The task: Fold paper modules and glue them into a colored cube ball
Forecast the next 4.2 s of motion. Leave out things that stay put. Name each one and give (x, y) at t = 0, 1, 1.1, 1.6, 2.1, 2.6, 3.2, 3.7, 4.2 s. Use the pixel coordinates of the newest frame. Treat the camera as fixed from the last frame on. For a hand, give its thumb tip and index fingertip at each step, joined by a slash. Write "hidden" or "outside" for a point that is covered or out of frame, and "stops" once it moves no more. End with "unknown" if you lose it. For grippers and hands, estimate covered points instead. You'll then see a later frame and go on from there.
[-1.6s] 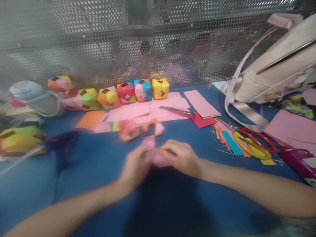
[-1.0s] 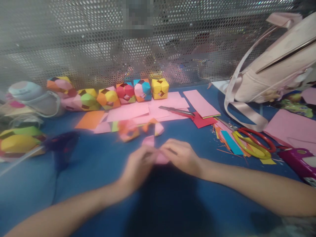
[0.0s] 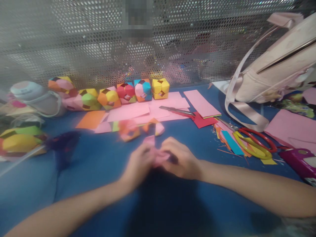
right hand: (162, 161)/(161, 158) (164, 142)/(165, 153) (162, 146)/(164, 154) (157, 153)/(158, 155) (158, 151)/(162, 156) (158, 150)/(162, 156) (161, 150)/(162, 155) stops

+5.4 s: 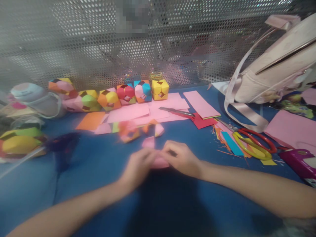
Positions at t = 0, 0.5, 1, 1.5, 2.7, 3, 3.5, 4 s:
left hand: (156, 152)/(159, 158) (158, 154)/(162, 157) (161, 156)/(159, 156) (158, 157)/(158, 154) (155, 152)/(158, 157) (157, 152)/(160, 150) (157, 154)/(161, 158) (156, 155)/(160, 159)

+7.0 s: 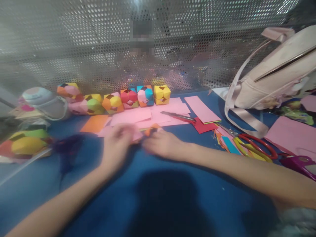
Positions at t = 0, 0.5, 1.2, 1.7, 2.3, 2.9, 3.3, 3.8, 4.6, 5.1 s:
pink folded paper module: (135, 135) (148, 147) (153, 154) (152, 152) (153, 153) (155, 155) (154, 155) (153, 155) (156, 156) (155, 154)
pink folded paper module: (147, 146) (157, 151) (159, 148) (164, 135) (159, 151) (158, 147) hidden hidden hidden hidden
left hand: (131, 133)/(133, 129) (148, 144)/(152, 142) (154, 149)/(156, 146) (151, 148)/(152, 148) (155, 152)/(153, 151) (152, 150)/(149, 152) (152, 155)/(149, 157) (155, 155)/(157, 153) (155, 153)/(155, 151) (152, 152)/(151, 147)
right hand: (149, 148)/(148, 149) (160, 144)/(158, 147) (160, 143)/(161, 145) (169, 130)/(170, 133) (160, 146)/(161, 149) (164, 141)/(165, 145) (159, 151)/(160, 154) (156, 156)/(155, 155) (159, 149)/(165, 157) (158, 150)/(161, 153)

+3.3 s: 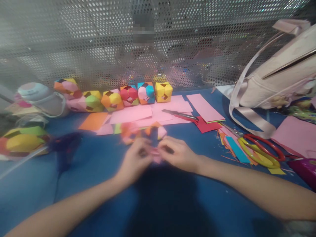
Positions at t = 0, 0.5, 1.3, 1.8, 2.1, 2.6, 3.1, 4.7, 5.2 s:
pink folded paper module: (155, 155) (153, 155) (156, 156) (155, 154) (156, 157) (154, 157) (153, 156) (170, 218) hidden
left hand: (152, 155)/(149, 157) (155, 155)/(157, 152) (155, 153)/(156, 151) (152, 151)/(151, 146) (153, 153)/(154, 151) (152, 157)/(153, 156) (153, 157)/(154, 156) (155, 200)/(164, 210) unknown
right hand: (159, 150)/(161, 154) (157, 156)/(155, 155) (159, 149)/(166, 157) (158, 150)/(161, 153) (158, 149)/(161, 155) (158, 154)/(162, 157) (159, 154)/(164, 158) (117, 149)/(119, 157) (38, 169)/(63, 156)

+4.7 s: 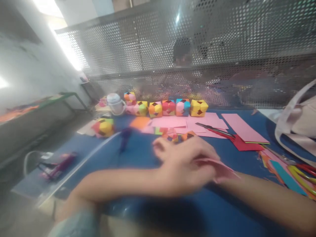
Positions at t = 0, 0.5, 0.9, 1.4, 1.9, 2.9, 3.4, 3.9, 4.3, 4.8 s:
pink folded paper module: (220, 170) outside outside (154, 191) (147, 135) (150, 146) (149, 146) (150, 147) (150, 146) (143, 139)
dark blue hot glue gun: (125, 136) (125, 136) (130, 134) (161, 134) (166, 143) (163, 150) stops
left hand: (208, 162)/(216, 165) outside outside (150, 181)/(152, 190) (146, 138)/(145, 138) (151, 144)/(151, 144) (151, 144)/(149, 145) (152, 146)/(151, 146) (150, 145)/(149, 144) (143, 141)/(142, 139)
right hand: (170, 138)/(169, 145) (113, 142)/(123, 139) (122, 140)/(126, 137) (155, 143)/(160, 149) (162, 149)/(161, 143) (163, 156)/(163, 153) (163, 157)/(163, 154) (163, 157)/(163, 155) (164, 156)/(163, 155) (163, 153)/(162, 150)

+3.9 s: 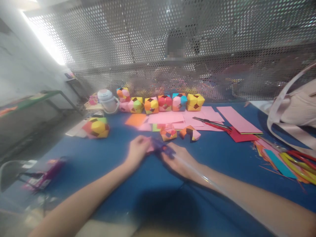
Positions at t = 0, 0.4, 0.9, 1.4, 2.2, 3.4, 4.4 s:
pink folded paper module: (149, 145) (149, 144) (142, 137) (144, 136) (163, 118) (165, 129) (166, 131)
left hand: (151, 143)/(149, 144) (149, 143)/(148, 142) (141, 139)/(140, 138) (144, 136)/(143, 137) unknown
right hand: (164, 155)/(163, 152) (164, 154)/(163, 152) (163, 151)/(162, 147) (169, 159)/(163, 151) (166, 120)/(166, 122) (167, 124)/(166, 126) (167, 126)/(166, 131)

